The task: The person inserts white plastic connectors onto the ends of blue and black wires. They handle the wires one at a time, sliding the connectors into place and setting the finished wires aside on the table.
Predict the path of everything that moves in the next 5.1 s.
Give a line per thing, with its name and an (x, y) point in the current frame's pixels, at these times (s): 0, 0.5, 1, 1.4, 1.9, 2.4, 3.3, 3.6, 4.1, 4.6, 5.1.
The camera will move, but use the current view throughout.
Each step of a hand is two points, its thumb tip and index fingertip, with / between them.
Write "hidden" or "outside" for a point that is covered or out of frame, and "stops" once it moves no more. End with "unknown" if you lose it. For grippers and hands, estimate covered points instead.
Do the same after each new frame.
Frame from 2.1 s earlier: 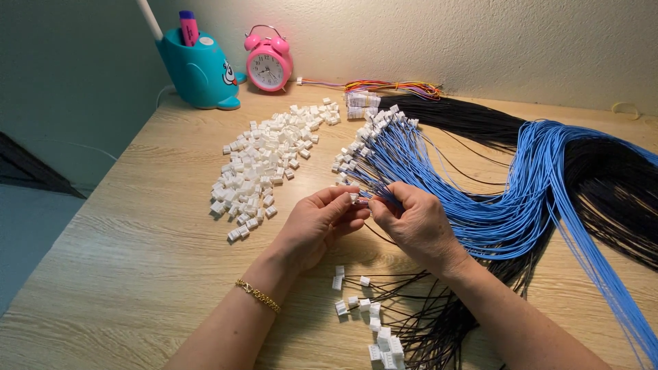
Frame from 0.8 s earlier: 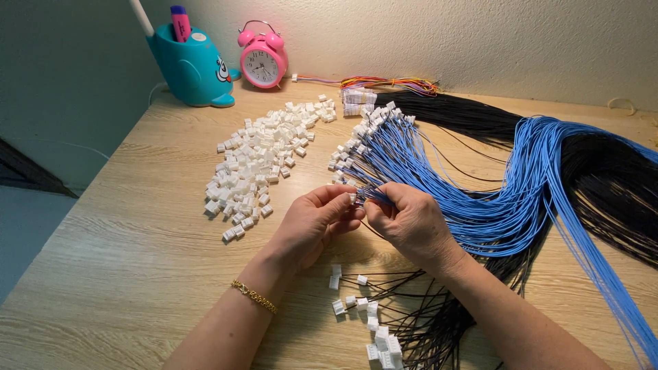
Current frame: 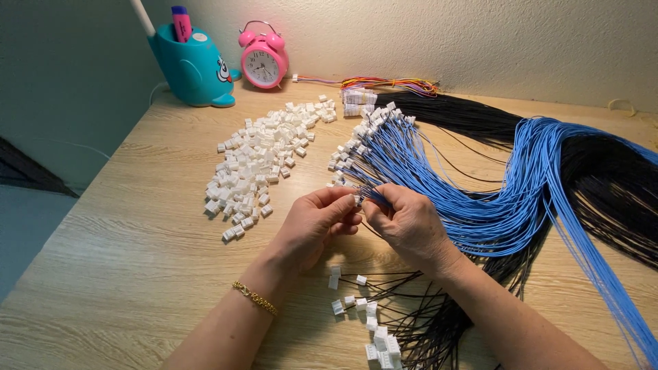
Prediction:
white connector on black wire: (357, 199) (344, 188) (361, 194) (353, 189) (354, 196) (338, 218) hidden hidden hidden hidden hidden
white connector on black wire: (335, 269) (335, 269) (335, 269) (335, 269) (335, 269) (335, 270) (347, 207) stops
left hand: (354, 196)/(359, 192) (347, 189)/(346, 176) (361, 189)/(361, 186) (350, 185)/(353, 182) (350, 192)/(353, 193) (344, 276)/(339, 264) (352, 215)/(355, 203) stops

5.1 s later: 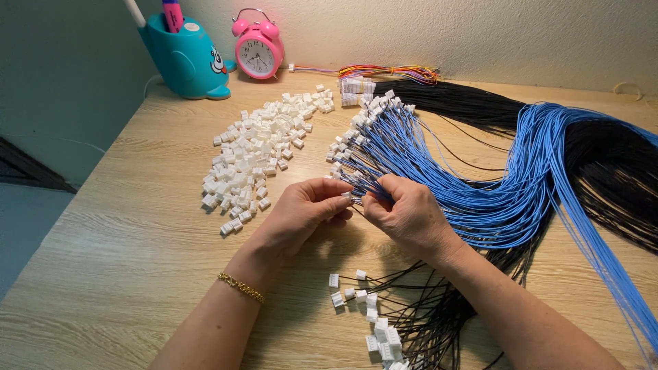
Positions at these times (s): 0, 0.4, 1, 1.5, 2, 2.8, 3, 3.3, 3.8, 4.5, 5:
white connector on black wire: (347, 195) (350, 198) (350, 178) (350, 180) (352, 185) (338, 210) (338, 210) (338, 210) (338, 210) hidden hidden
white connector on black wire: (333, 280) (333, 280) (333, 280) (333, 280) (333, 280) (333, 280) (339, 280) (346, 281) (350, 270) (342, 226) (337, 198)
left hand: (350, 200)/(352, 189) (352, 202)/(354, 189) (351, 181)/(349, 169) (354, 181)/(352, 178) (355, 188)/(352, 176) (364, 254)/(361, 235) (358, 298)/(356, 272) (345, 292)/(339, 276) (345, 278)/(345, 271) (344, 249)/(363, 234) (347, 206)/(347, 177)
right hand: (366, 199)/(372, 201) (360, 199)/(367, 204) (364, 185)/(361, 193) (359, 194)/(356, 203) (362, 191)/(360, 201) (370, 182)/(371, 186) (372, 181)/(370, 186) (371, 181)/(369, 186) (368, 183)/(367, 187) (367, 184)/(365, 188) (363, 196)/(359, 201)

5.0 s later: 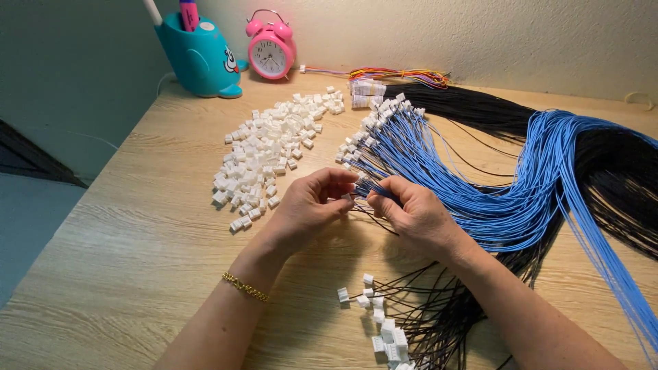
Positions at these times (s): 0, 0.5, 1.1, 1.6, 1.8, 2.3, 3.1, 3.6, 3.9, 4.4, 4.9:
white connector on black wire: (349, 197) (349, 188) (356, 196) (357, 198) (358, 199) (358, 201) (360, 196) (362, 200) (363, 197) stops
left hand: (357, 206)/(358, 177) (347, 179)/(351, 192) (352, 198)/(358, 186) (355, 201)/(360, 190) (355, 202)/(362, 189) (357, 203)/(361, 193) (358, 199)/(364, 186) stops
right hand: (373, 197)/(370, 202) (371, 200)/(370, 205) (374, 200)/(380, 204) (373, 202)/(381, 208) (373, 203)/(382, 208) (372, 204)/(385, 209) (373, 202)/(385, 207) stops

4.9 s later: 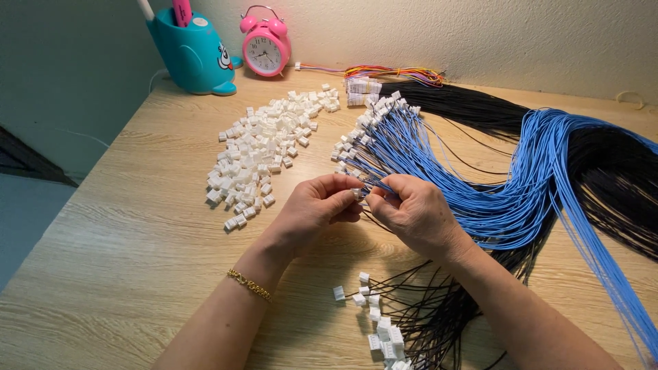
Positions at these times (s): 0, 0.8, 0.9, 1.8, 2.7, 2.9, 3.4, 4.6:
white connector on black wire: (357, 192) (343, 182) (347, 184) (354, 188) (359, 192) (359, 195) (339, 180) hidden
white connector on black wire: (338, 293) (338, 293) (338, 293) (338, 293) (338, 293) (338, 293) (338, 293) (354, 193)
left hand: (354, 195)/(361, 185) (340, 182)/(346, 171) (344, 186)/(350, 173) (350, 188)/(358, 179) (355, 192)/(361, 184) (360, 193)/(364, 186) (339, 182)/(341, 167) (357, 200)/(357, 182)
right hand: (368, 198)/(376, 202) (373, 189)/(376, 192) (373, 190)/(375, 193) (373, 191)/(375, 200) (369, 196)/(375, 202) (368, 195)/(371, 201) (383, 176)/(376, 182) (368, 195)/(368, 205)

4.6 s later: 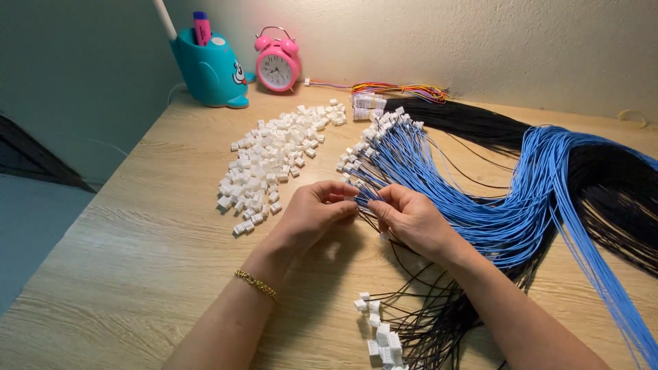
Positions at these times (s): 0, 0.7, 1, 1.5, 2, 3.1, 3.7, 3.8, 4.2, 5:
left hand: (359, 209)/(359, 192) (360, 201)/(365, 199) (353, 201)/(361, 189) (354, 201)/(361, 189) (355, 201)/(361, 190) (356, 199)/(361, 190) (362, 201)/(366, 191) (358, 197)/(362, 187) (350, 198)/(352, 188) (390, 234)/(384, 229)
right hand: (369, 205)/(369, 214) (373, 201)/(373, 211) (370, 201)/(373, 204) (371, 206)/(375, 209) (372, 210)/(375, 214) (373, 207)/(376, 212) (370, 202)/(373, 210) (379, 187)/(375, 201) (390, 179)/(383, 184) (392, 179)/(387, 178)

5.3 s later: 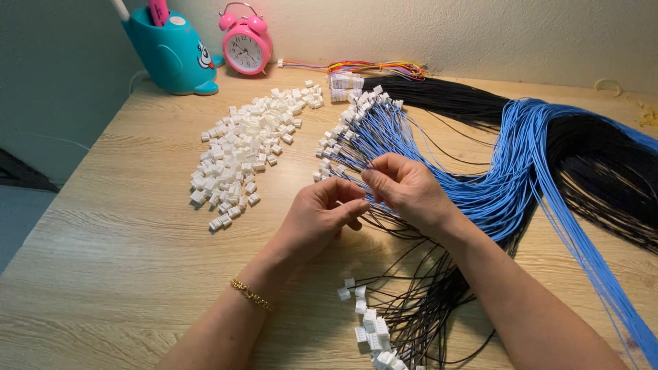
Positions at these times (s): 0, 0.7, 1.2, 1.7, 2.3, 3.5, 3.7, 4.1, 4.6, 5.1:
white connector on black wire: (365, 205) (354, 189) (353, 184) (351, 187) (352, 188) (328, 205) (328, 205) hidden hidden hidden
white connector on black wire: (343, 293) (343, 293) (343, 293) (343, 293) (343, 293) (344, 290) (347, 289) (340, 242) (334, 196) (334, 193)
left hand: (368, 204)/(365, 195) (355, 189)/(355, 184) (349, 187)/(353, 180) (345, 188)/(351, 179) (349, 188)/(352, 181) (345, 314)/(350, 276) (350, 303)/(349, 284) (333, 234)/(346, 228) (331, 201)/(337, 189) (330, 195)/(336, 184)
right hand: (363, 170)/(366, 177) (358, 194)/(363, 201) (357, 185)/(362, 188) (362, 193)/(367, 191) (357, 196)/(362, 198) (356, 188)/(351, 193) (356, 187)/(351, 194) (353, 198)/(351, 203) (351, 195)/(353, 199) (354, 198)/(356, 201)

